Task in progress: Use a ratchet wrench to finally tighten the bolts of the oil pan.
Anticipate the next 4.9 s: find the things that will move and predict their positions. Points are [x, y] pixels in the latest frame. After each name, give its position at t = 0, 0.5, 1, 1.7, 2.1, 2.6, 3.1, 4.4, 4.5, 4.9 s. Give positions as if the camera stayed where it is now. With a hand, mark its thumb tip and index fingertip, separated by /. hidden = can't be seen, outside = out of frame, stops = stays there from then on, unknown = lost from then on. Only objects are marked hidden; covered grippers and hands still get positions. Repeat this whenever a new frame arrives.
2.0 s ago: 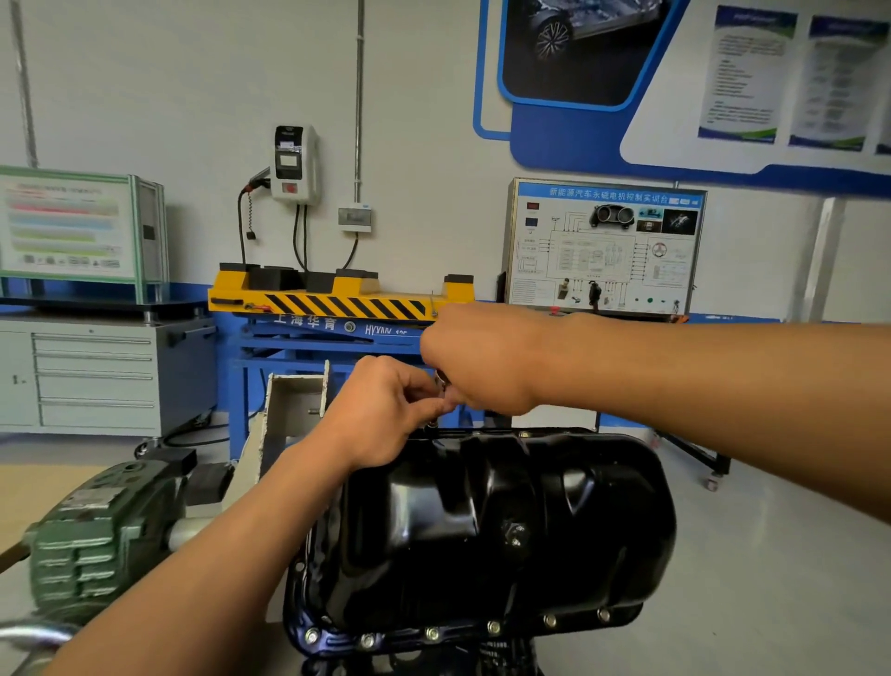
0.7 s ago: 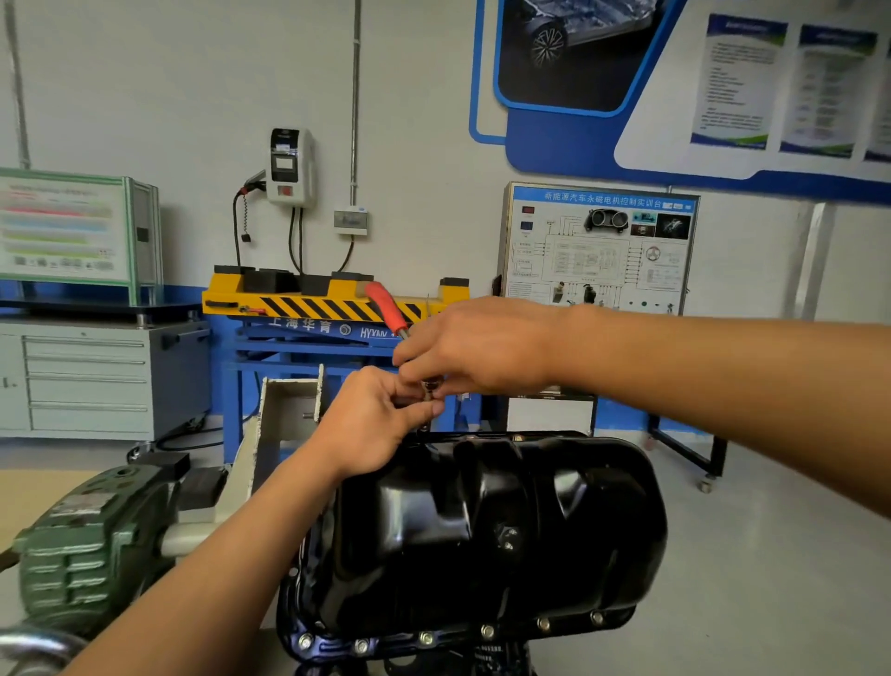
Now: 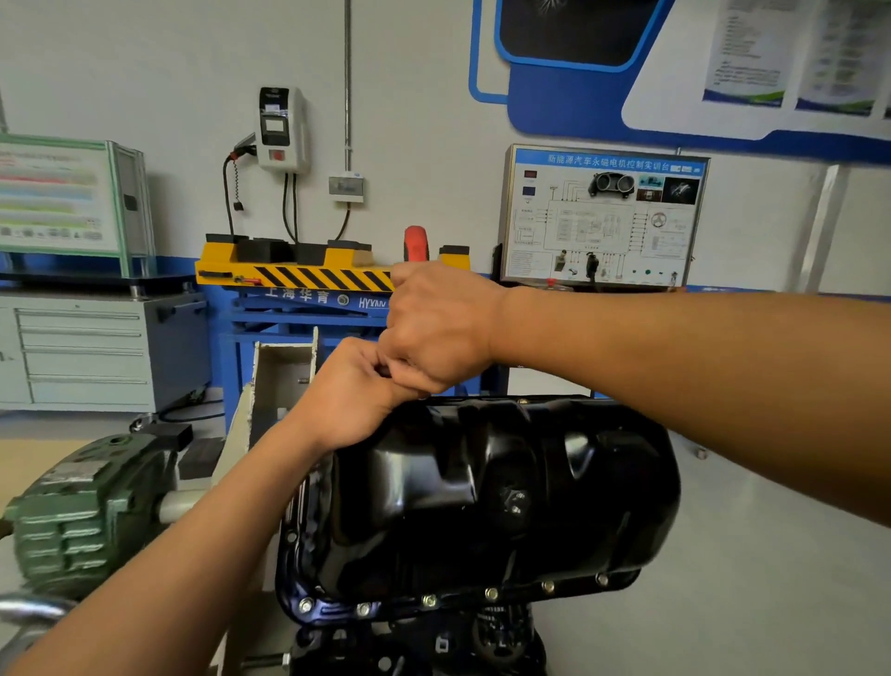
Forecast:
red-handled ratchet wrench: [414, 272] [448, 251] [562, 286] [504, 358] [559, 299] [562, 348] [540, 280] [538, 296] [504, 352] [574, 386]
left hand: [430, 392]/[429, 397] [446, 374]/[462, 372] [514, 380]/[519, 387] [501, 385]/[500, 397] [482, 387]/[490, 405] [488, 383]/[499, 404] [490, 392]/[483, 403] [506, 385]/[502, 393] [503, 387]/[497, 402] [504, 388]/[516, 394]
right hand: [382, 349]/[420, 349] [404, 330]/[443, 336] [485, 328]/[528, 339] [480, 353]/[526, 365] [482, 367]/[514, 368] [481, 356]/[513, 364] [478, 365]/[522, 362] [507, 349]/[515, 341] [513, 347]/[526, 339] [521, 361]/[541, 356]

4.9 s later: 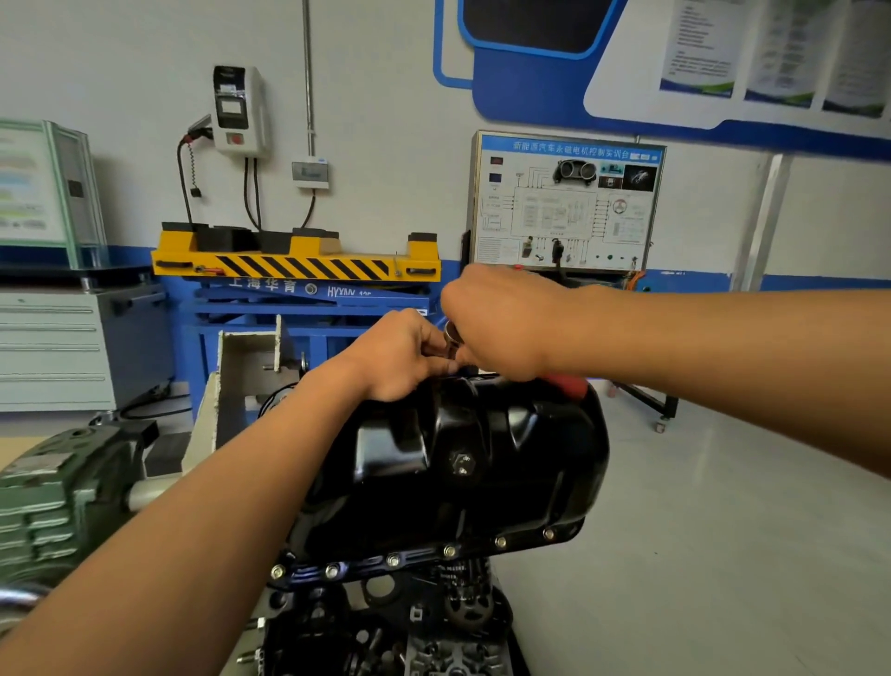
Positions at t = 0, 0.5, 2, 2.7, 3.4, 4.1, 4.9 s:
red-handled ratchet wrench: [515, 362] [524, 365] [456, 338] [426, 283] [420, 279] [464, 272] [478, 282]
right hand: [467, 341]/[482, 336] [452, 357]/[489, 337] [449, 356]/[479, 340] [463, 326]/[443, 344] [461, 328]/[446, 344] [467, 324]/[460, 339] [463, 315]/[469, 332]

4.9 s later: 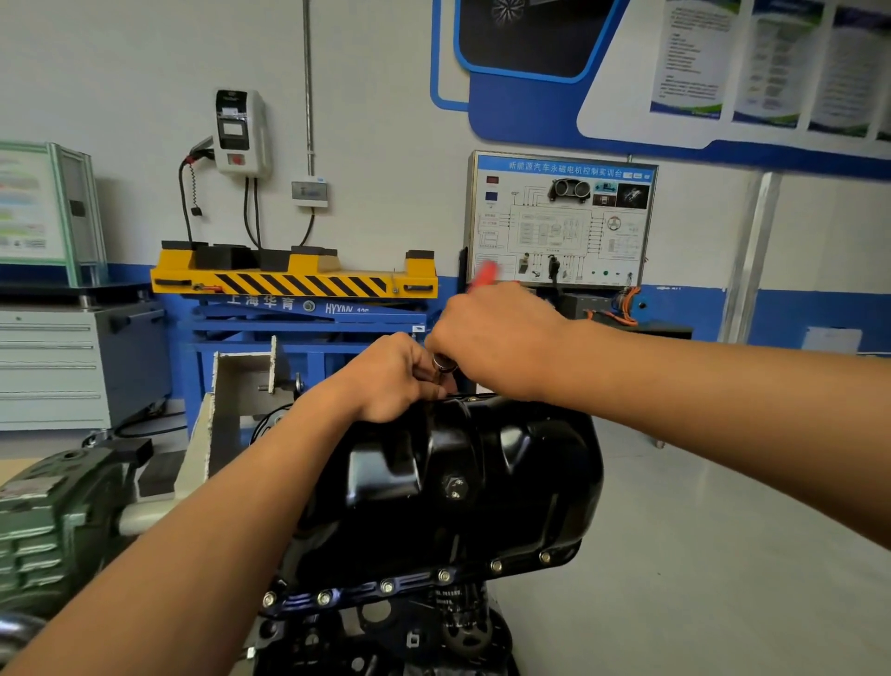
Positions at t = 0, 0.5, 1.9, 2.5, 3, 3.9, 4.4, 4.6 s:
red-handled ratchet wrench: [471, 304] [451, 361] [419, 306] [474, 308] [466, 364] [459, 361] [451, 363] [417, 308]
left hand: [440, 394]/[451, 393] [448, 393]/[454, 395] [446, 389]/[436, 403] [457, 393]/[460, 388] [453, 392]/[459, 388] [452, 394]/[456, 386] [451, 393]/[455, 391] [437, 390]/[436, 405]
right hand: [456, 337]/[462, 354] [433, 380]/[471, 357] [452, 361]/[437, 370] [463, 367]/[450, 371] [438, 390]/[476, 374] [459, 368]/[465, 370] [452, 368]/[474, 360] [449, 355]/[444, 367]

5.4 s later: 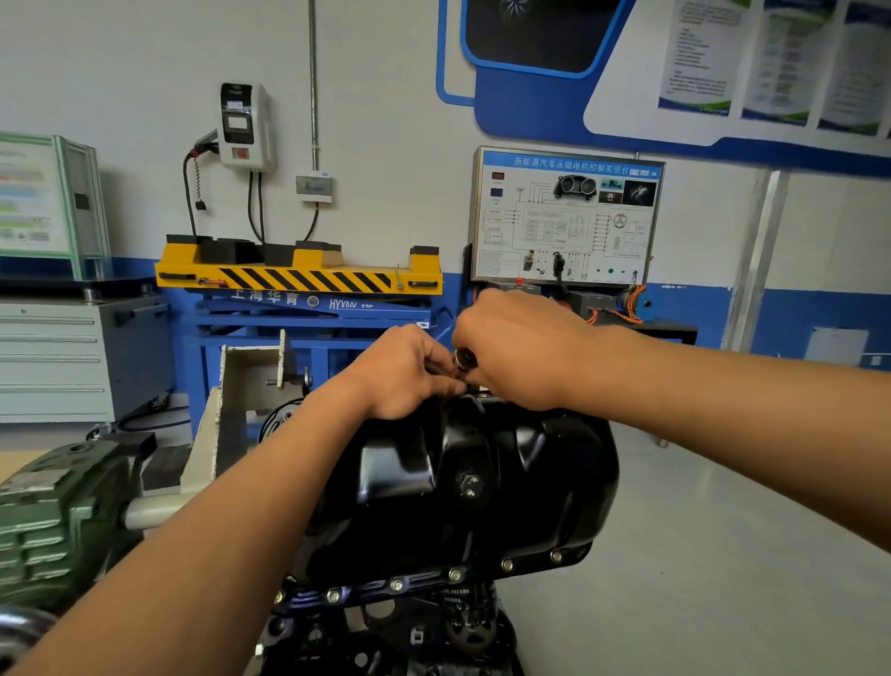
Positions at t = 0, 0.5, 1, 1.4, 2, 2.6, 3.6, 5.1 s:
red-handled ratchet wrench: [465, 358] [498, 324] [466, 307] [440, 293] [488, 425] [456, 346] [489, 314] [501, 380]
left hand: [461, 388]/[469, 384] [459, 389]/[465, 384] [444, 374]/[442, 396] [461, 377]/[445, 394] [444, 374]/[447, 394] [469, 375]/[455, 387] [462, 381]/[457, 385] [447, 367]/[434, 392]
right hand: [472, 361]/[483, 362] [471, 354]/[481, 353] [453, 354]/[452, 341] [470, 344]/[450, 351] [438, 361]/[469, 355] [456, 356]/[469, 349] [475, 341]/[469, 349] [431, 352]/[474, 345]

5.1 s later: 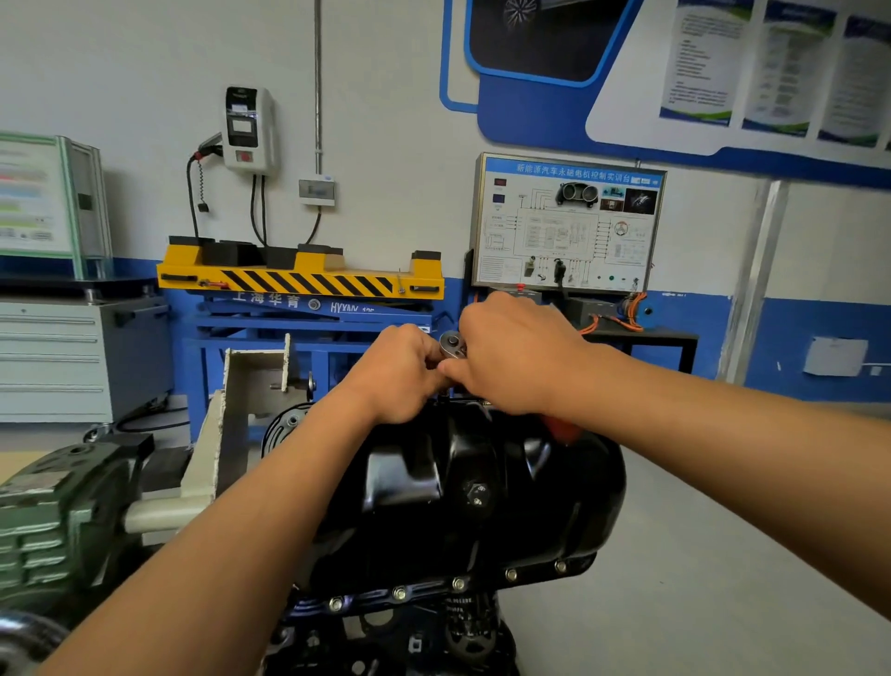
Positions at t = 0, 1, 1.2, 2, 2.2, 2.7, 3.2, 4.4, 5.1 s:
red-handled ratchet wrench: [508, 387] [442, 297] [447, 303] [525, 334] [528, 358] [474, 284] [503, 303] [588, 371] [602, 392]
left hand: [452, 373]/[440, 398] [442, 382]/[448, 398] [468, 379]/[459, 400] [438, 393]/[445, 403] [430, 395]/[450, 397] [447, 399]/[430, 403] [419, 398]/[429, 405] [459, 397]/[483, 395] [479, 397]/[501, 397]
right hand: [438, 359]/[482, 352] [450, 362]/[429, 351] [445, 386]/[443, 338] [432, 354]/[471, 361] [438, 359]/[458, 355] [431, 372]/[464, 367] [442, 362]/[475, 363] [529, 359]/[572, 388] [528, 352]/[555, 392]

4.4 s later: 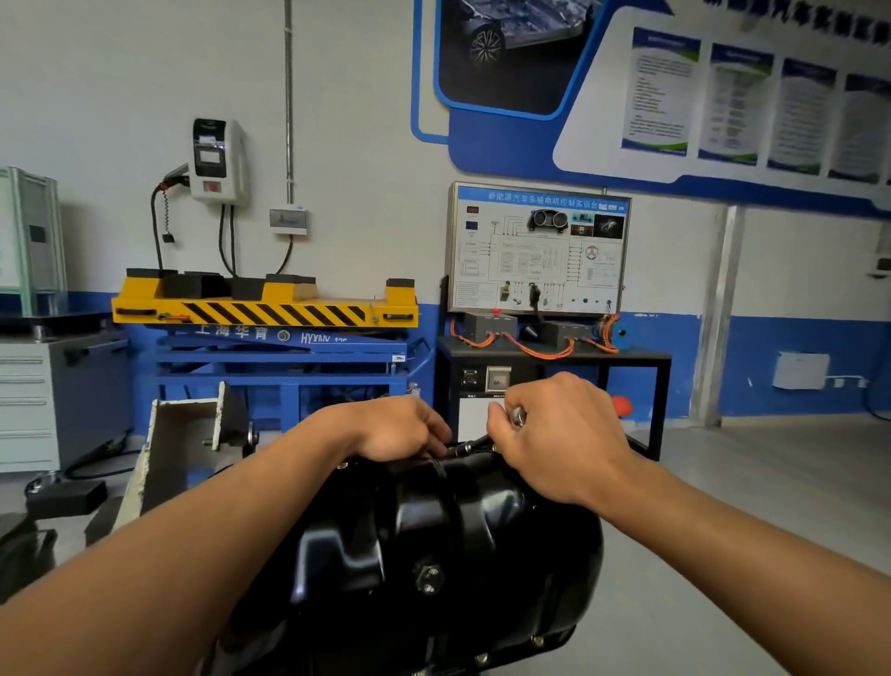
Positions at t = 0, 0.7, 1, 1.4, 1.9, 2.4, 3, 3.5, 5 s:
red-handled ratchet wrench: [557, 414] [572, 438] [570, 441] [563, 465] [499, 405] [551, 442] [569, 465] [567, 462] [470, 400]
left hand: [419, 444]/[447, 440] [441, 443]/[466, 442] [470, 437]/[498, 453] [449, 442]/[488, 457] [469, 448]/[488, 437] [433, 421]/[497, 417] [451, 389]/[494, 413] [453, 394]/[491, 424] [478, 432]/[472, 448]
right hand: [491, 404]/[538, 437] [490, 397]/[519, 443] [489, 394]/[515, 437] [466, 420]/[491, 434] [480, 404]/[501, 421] [484, 398]/[504, 426] [464, 413]/[484, 428] [468, 415]/[488, 440] [455, 346]/[498, 382]

